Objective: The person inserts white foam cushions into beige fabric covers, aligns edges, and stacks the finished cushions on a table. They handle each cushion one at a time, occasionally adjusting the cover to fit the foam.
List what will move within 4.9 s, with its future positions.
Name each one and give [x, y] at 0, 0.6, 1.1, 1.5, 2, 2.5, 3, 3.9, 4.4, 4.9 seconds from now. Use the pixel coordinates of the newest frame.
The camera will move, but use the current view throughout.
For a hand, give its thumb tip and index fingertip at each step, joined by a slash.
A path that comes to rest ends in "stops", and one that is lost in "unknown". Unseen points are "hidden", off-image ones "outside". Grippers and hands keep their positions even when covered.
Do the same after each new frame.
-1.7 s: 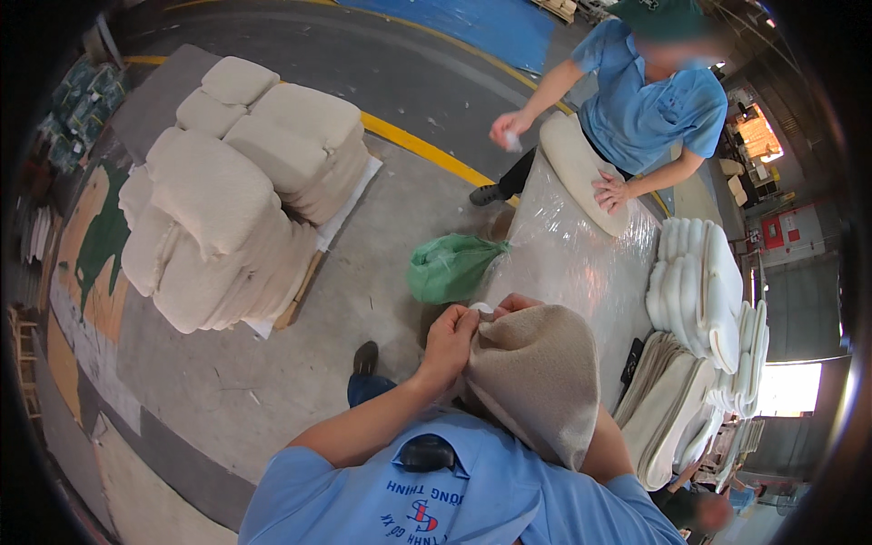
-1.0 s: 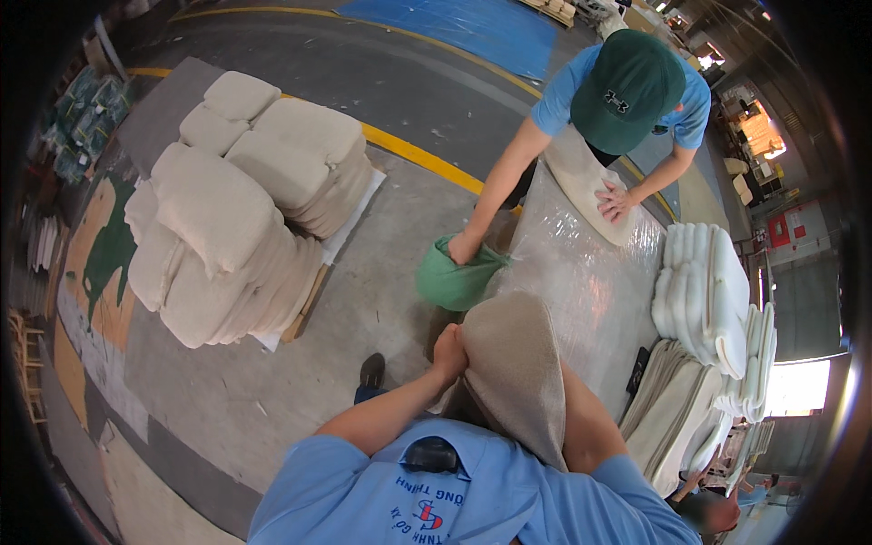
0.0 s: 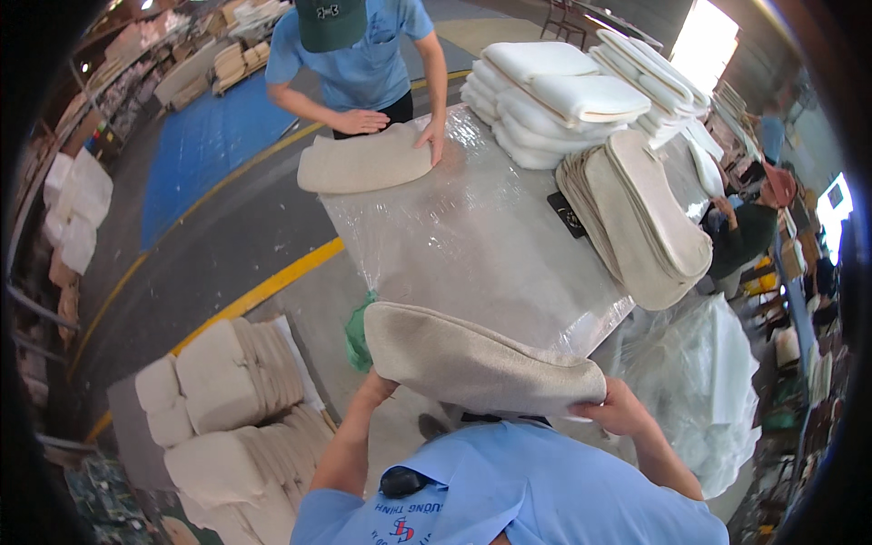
beige fabric cushion cover: [480, 365] [477, 393] [486, 414] [517, 407] [552, 435] [532, 443] [551, 438] [505, 410] [485, 430] [523, 396]
white foam cushion: hidden hidden [546, 383] [576, 386] [591, 396] [588, 396] [606, 398] [589, 388] [573, 384] [594, 386]
left hand: [415, 373]/[407, 348] [407, 406]/[407, 393] [353, 400]/[356, 389] [535, 359]/[562, 358] [558, 462]/[578, 476] [566, 440]/[552, 425] [577, 441]/[576, 433] [574, 435]/[566, 426] [583, 442]/[572, 436] [587, 424]/[578, 414]
right hand: [575, 413]/[569, 379] [589, 397]/[592, 383] [582, 433]/[590, 425] [575, 435]/[594, 420] [555, 452]/[556, 448] [555, 453]/[569, 455] [573, 452]/[577, 431] [552, 440]/[556, 432] [561, 451]/[561, 440] [555, 427]/[550, 425]

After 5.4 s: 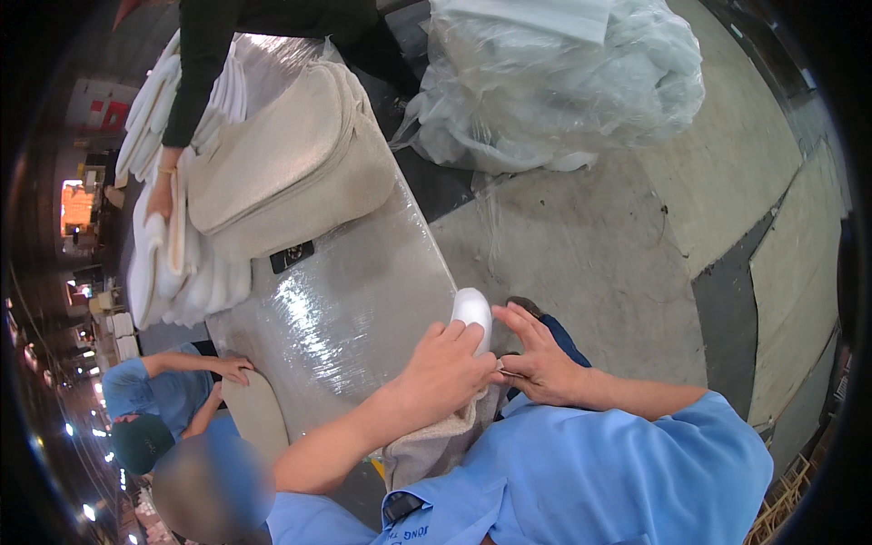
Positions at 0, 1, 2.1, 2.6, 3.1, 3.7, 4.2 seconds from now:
beige fabric cushion cover: [436, 443] [444, 374] [454, 374] [490, 367] [484, 385] [486, 384] [483, 391]
white foam cushion: [470, 316] [468, 292] [474, 299] [474, 309] [474, 319] hidden hidden
left hand: [493, 379]/[478, 370] [474, 296]/[474, 315] [470, 293]/[473, 311] [488, 284]/[489, 303] [446, 338]/[455, 342] [433, 340]/[434, 337] [438, 394]/[442, 397]
right hand: [498, 378]/[505, 368] [483, 307]/[476, 316] [489, 289]/[478, 301] [491, 280]/[489, 300] [499, 271]/[488, 295] [457, 340]/[468, 325] [464, 328]/[471, 311]

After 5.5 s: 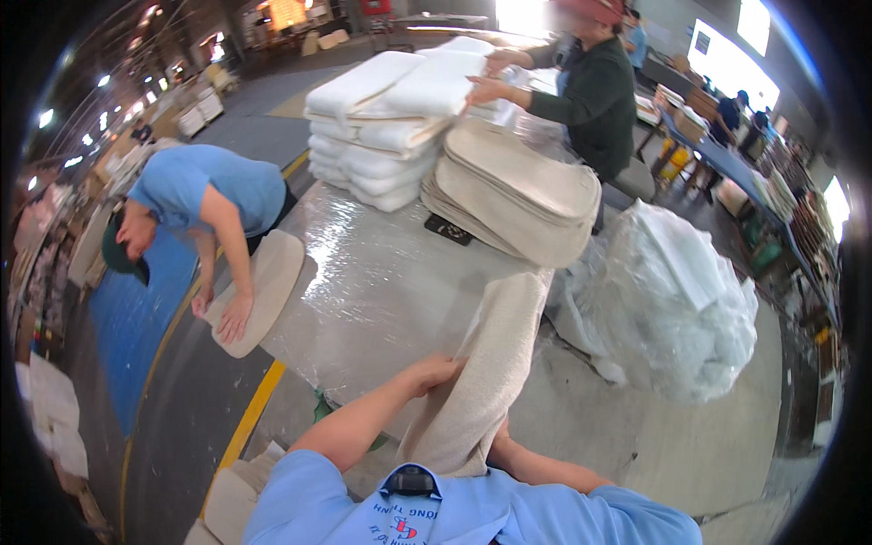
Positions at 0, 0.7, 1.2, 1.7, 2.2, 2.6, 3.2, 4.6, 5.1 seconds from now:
beige fabric cushion cover: [480, 375] [470, 386] [484, 412] [505, 427] [507, 420] [503, 422] [501, 437] [477, 444] [497, 435]
white foam cushion: hidden hidden hidden [525, 375] [525, 375] [528, 377] [531, 384] [510, 403] [517, 387]
left hand: [467, 360]/[457, 372] [467, 329]/[465, 339] [505, 365]/[501, 378] [505, 369]/[503, 383] [513, 356]/[504, 370] [516, 360]/[506, 374] [456, 389]/[447, 403] [507, 396]/[501, 402] [513, 394]/[508, 394]
right hand: [493, 392]/[466, 389] [517, 351]/[511, 347] [538, 385]/[527, 379] [534, 397]/[515, 395] [525, 404]/[508, 403] [523, 403]/[507, 401] [516, 412]/[501, 410] [510, 420]/[502, 421] [525, 396]/[528, 400]

